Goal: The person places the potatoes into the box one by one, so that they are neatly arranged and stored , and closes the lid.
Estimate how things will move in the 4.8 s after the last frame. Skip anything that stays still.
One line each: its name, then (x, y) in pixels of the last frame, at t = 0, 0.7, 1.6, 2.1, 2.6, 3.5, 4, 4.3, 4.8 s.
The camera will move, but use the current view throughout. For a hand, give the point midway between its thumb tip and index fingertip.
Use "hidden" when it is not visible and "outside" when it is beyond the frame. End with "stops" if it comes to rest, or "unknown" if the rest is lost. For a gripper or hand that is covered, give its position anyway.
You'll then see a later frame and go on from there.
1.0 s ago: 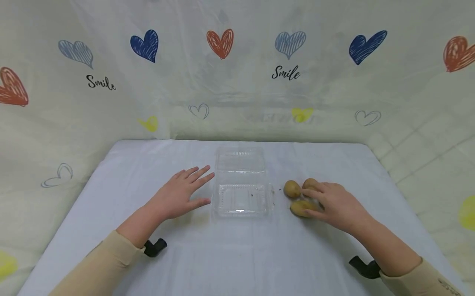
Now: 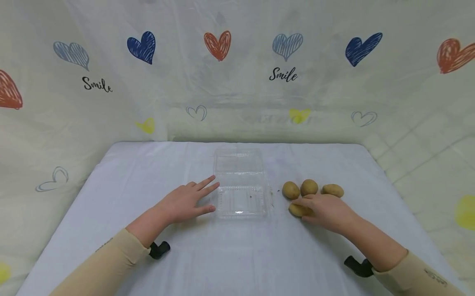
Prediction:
long yellow potato: (301, 210) (299, 202) (254, 194) (246, 203) (246, 206) (231, 209) stops
right hand: (306, 212) (304, 205) (258, 197) (249, 206) (254, 204) (238, 209) (238, 202) (244, 196) (268, 186)

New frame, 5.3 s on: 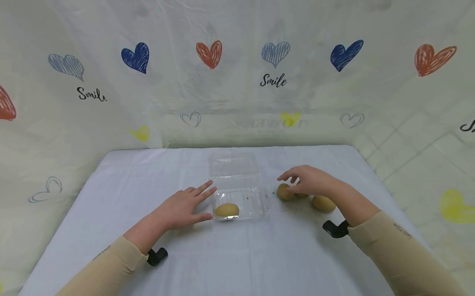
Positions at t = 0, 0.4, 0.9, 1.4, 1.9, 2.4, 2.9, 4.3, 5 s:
small round potato: (285, 192) (286, 192) (285, 192) (285, 191) (280, 181) (258, 182) (240, 189) (230, 195) (222, 196)
right hand: (289, 187) (290, 191) (291, 193) (290, 192) (285, 183) (264, 184) (244, 191) (237, 192) (231, 193)

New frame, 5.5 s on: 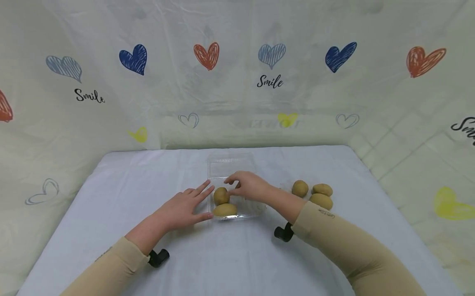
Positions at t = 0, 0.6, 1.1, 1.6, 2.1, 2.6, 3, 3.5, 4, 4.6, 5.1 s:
round brownish potato: (300, 189) (300, 189) (300, 189) (300, 189) (298, 188) (299, 189) (297, 187) (285, 180) (262, 179) (242, 193) (240, 195)
right hand: (232, 190) (252, 179) (286, 178) (303, 181) (303, 187) (304, 190) (302, 188) (289, 181) (266, 182) (247, 195) (244, 199)

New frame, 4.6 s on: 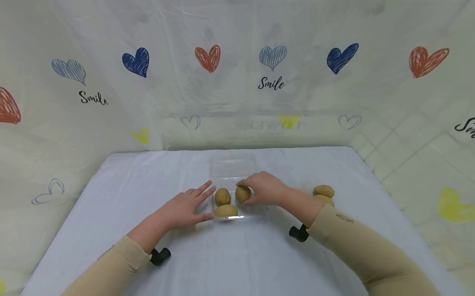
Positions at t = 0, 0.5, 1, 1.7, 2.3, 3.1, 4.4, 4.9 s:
right hand: (247, 196) (245, 200) (243, 198) (243, 196) (252, 188) (298, 184) (330, 191) (324, 187)

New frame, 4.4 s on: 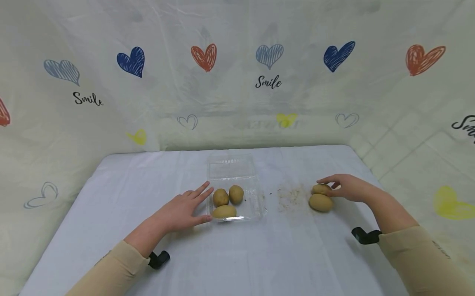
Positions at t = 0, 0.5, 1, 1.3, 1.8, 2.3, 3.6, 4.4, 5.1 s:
slim oval potato: (322, 189) (319, 188) (317, 188) (317, 188) (316, 187) (311, 180) (260, 185) (253, 192) (252, 194)
right hand: (328, 190) (322, 186) (320, 185) (320, 185) (320, 186) (316, 181) (264, 187) (257, 196) (258, 196)

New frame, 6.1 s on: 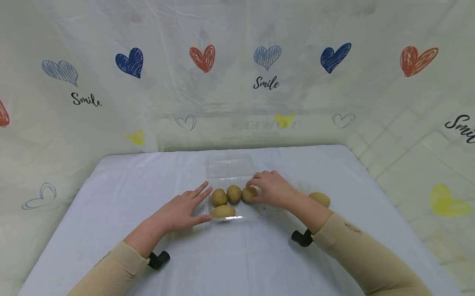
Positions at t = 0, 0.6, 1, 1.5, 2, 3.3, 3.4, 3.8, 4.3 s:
large oval potato: (320, 200) (320, 200) (320, 200) (320, 200) (318, 201) (303, 194) (299, 193) (279, 189) (255, 194)
right hand: (257, 196) (271, 190) (291, 189) (318, 195) (322, 200) (307, 195) (302, 195) (282, 191) (259, 196)

